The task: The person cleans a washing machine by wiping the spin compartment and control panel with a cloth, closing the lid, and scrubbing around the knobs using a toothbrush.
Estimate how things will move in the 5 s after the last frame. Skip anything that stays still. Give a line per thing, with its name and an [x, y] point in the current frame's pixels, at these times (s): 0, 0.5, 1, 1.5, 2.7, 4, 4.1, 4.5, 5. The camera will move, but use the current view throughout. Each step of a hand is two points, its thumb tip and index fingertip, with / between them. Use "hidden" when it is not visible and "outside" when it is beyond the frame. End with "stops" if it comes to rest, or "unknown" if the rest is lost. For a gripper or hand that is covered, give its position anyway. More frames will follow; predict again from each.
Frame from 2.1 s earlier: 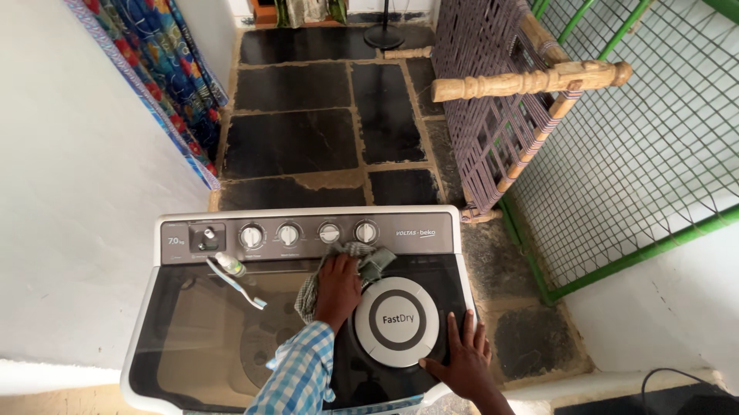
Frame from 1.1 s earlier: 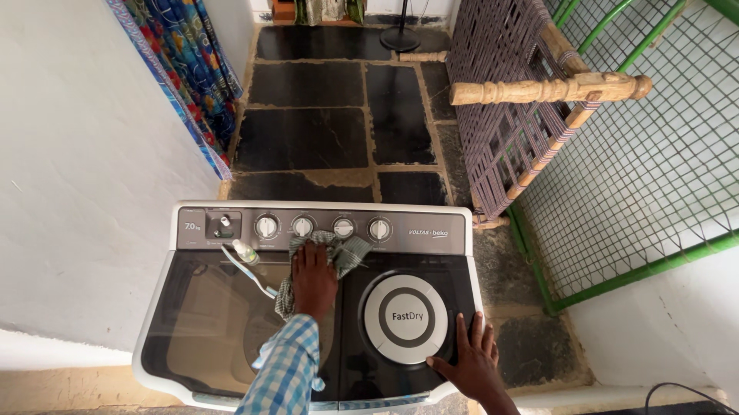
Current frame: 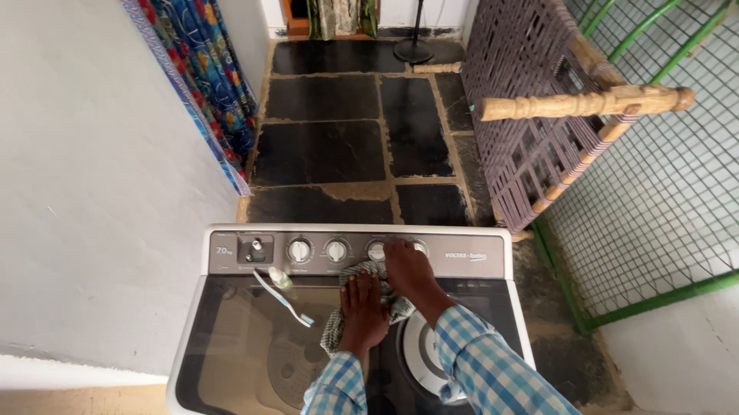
green checked cloth: [365, 294] [366, 295] [358, 286] [359, 248] [392, 293] [397, 251] [398, 253] [389, 270] [397, 245]
left hand: [385, 304]/[373, 274] [387, 306]/[373, 275] [365, 288]/[363, 266] [367, 253]/[367, 238] [385, 309]/[381, 290] [399, 340]/[391, 314] stops
right hand: [394, 264]/[393, 252] [379, 258]/[383, 254] [396, 290]/[400, 288] [403, 323]/[408, 305] [400, 306]/[397, 278] [388, 268]/[394, 256] [388, 274]/[396, 263] [391, 288]/[398, 278] [383, 272]/[392, 255]

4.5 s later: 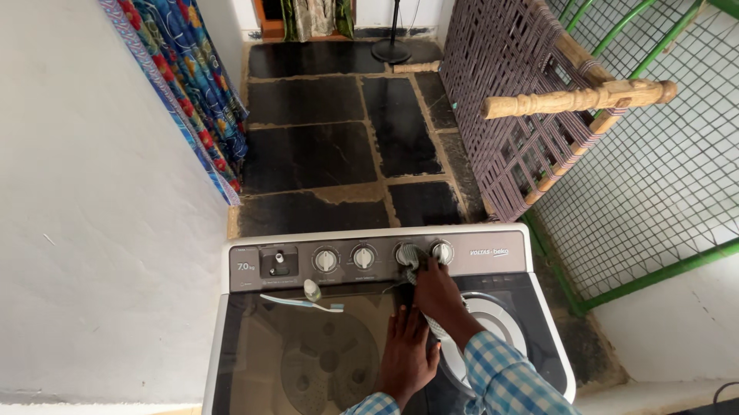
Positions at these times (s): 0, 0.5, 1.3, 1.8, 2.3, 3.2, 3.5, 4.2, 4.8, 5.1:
green checked cloth: [416, 271] [425, 246] [460, 237] [443, 297] [424, 280] [428, 282] [443, 277] [389, 242] [395, 259] [400, 276]
left hand: [438, 344]/[424, 317] [439, 344]/[425, 313] [440, 345]/[428, 319] [439, 344]/[425, 325] [440, 345]/[427, 318] [440, 343]/[428, 318] [439, 343]/[427, 319] [383, 269]/[380, 239] [392, 286]/[399, 263] [403, 306]/[408, 287]
right hand: [420, 289]/[425, 279] [414, 274]/[421, 256] [461, 255]/[452, 245] [441, 292]/[437, 285] [421, 306]/[415, 286] [445, 298]/[429, 281] [452, 293]/[443, 278] [444, 303]/[449, 287] [429, 334]/[436, 307] [430, 335]/[436, 308]

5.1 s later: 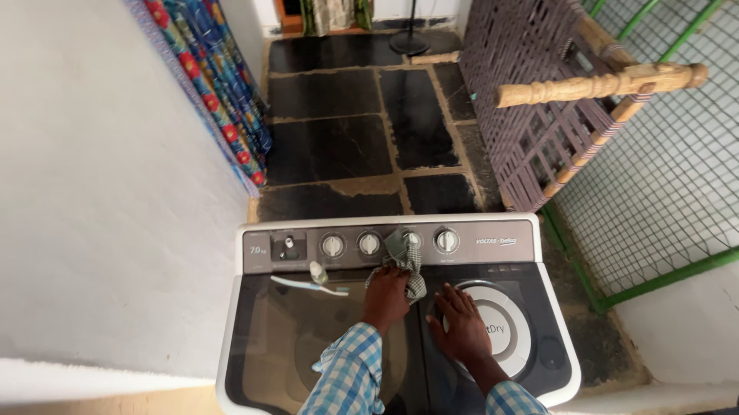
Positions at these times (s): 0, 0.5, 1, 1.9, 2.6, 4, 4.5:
green checked cloth: [402, 263] [404, 270] [393, 256] [362, 261] [371, 282] [378, 279] [381, 284]
small white and green bottle: [319, 273] [319, 273] [319, 273] [319, 273] [319, 273] [485, 258] [491, 256]
left hand: [405, 291]/[410, 273] [410, 305]/[408, 280] [398, 281]/[393, 253] [363, 274]/[358, 258] [375, 296]/[380, 282] [380, 295]/[381, 270] [379, 307]/[381, 278]
right hand: [430, 319]/[437, 294] [431, 318]/[438, 293] [434, 317]/[440, 293] [433, 318]/[439, 294] [376, 283]/[389, 266] [491, 258]/[493, 242] [476, 260]/[513, 230]

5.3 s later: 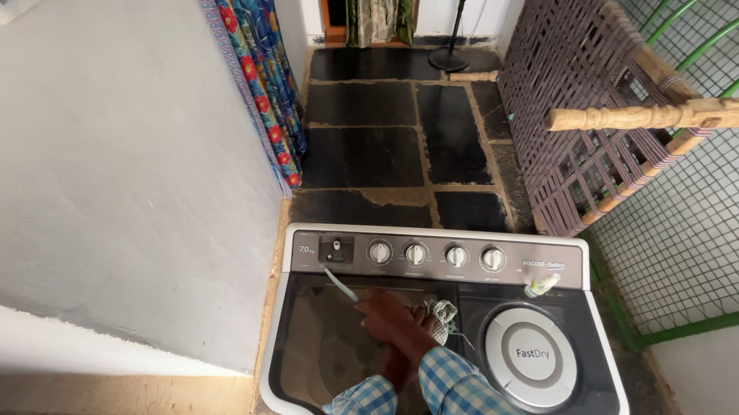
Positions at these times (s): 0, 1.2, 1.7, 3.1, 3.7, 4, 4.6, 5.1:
green checked cloth: [436, 316] [426, 299] [416, 265] [411, 286] [419, 243] [406, 252] [412, 259] [394, 244]
white and blue toothbrush: [350, 293] [521, 320] stops
left hand: [424, 342]/[426, 318] [425, 324]/[433, 294] [426, 284]/[437, 264] [407, 295]/[406, 286] [416, 258]/[418, 243] [406, 281]/[401, 260] [379, 296]/[377, 266] [384, 311]/[359, 279]
right hand: [365, 324]/[358, 310] [478, 348]/[483, 328] [466, 354]/[468, 336] [467, 355]/[470, 336] [469, 355]/[471, 337] [467, 356]/[468, 336] [406, 306]/[409, 270] [400, 278]/[381, 248]

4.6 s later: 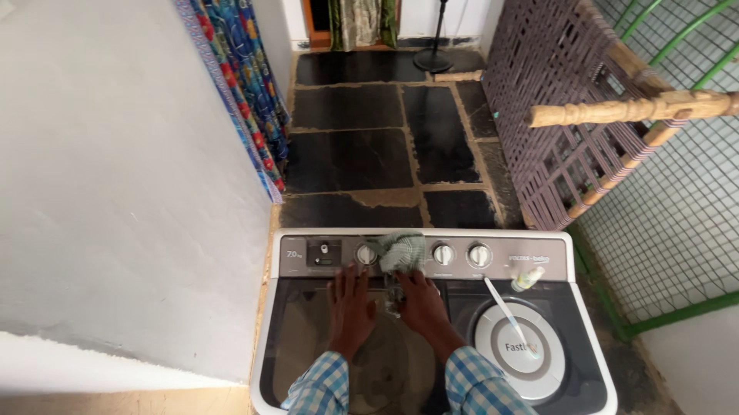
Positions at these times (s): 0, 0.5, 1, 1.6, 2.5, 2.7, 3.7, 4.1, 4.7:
green checked cloth: [401, 258] [382, 244] [389, 263] [349, 252] [321, 234] [302, 234] [290, 286] [290, 314] [296, 343]
left hand: [370, 296]/[366, 267] [375, 312]/[350, 281] [343, 317]/[327, 287] [338, 315]/[325, 289] [333, 312]/[322, 288] [332, 312]/[320, 288] [323, 332]/[320, 333] [272, 279]/[278, 272] [289, 295]/[292, 284]
right hand: [396, 305]/[398, 269] [390, 277]/[370, 249] [386, 294]/[383, 278] [356, 277]/[350, 256] [334, 247]/[327, 232] [318, 239]/[309, 230] [301, 297]/[282, 292] [271, 348]/[263, 332] [290, 380]/[278, 368]

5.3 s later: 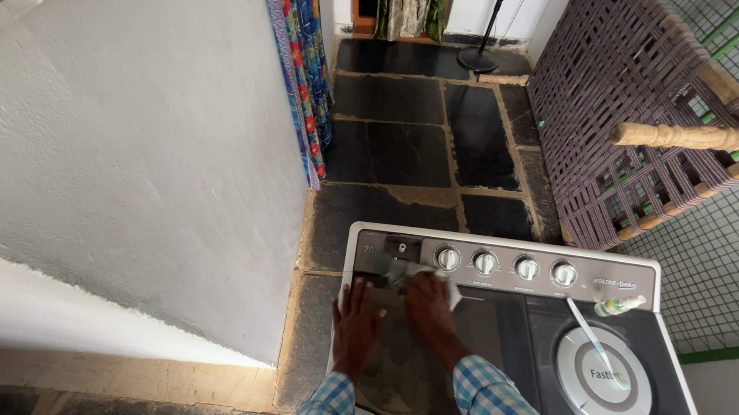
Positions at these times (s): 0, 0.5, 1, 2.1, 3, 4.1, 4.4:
green checked cloth: [418, 281] [416, 270] [401, 270] [366, 264] [407, 264] [406, 319] [409, 320]
left hand: [380, 310]/[367, 285] [385, 312]/[370, 290] [385, 311]/[370, 290] [365, 310]/[354, 291] [374, 311]/[365, 292] [372, 310]/[369, 280] [377, 322]/[377, 287]
right hand: [403, 304]/[402, 283] [405, 288]/[401, 267] [394, 296]/[387, 280] [354, 286]/[346, 264] [408, 279]/[430, 255] [407, 302]/[416, 289] [407, 293]/[421, 306]

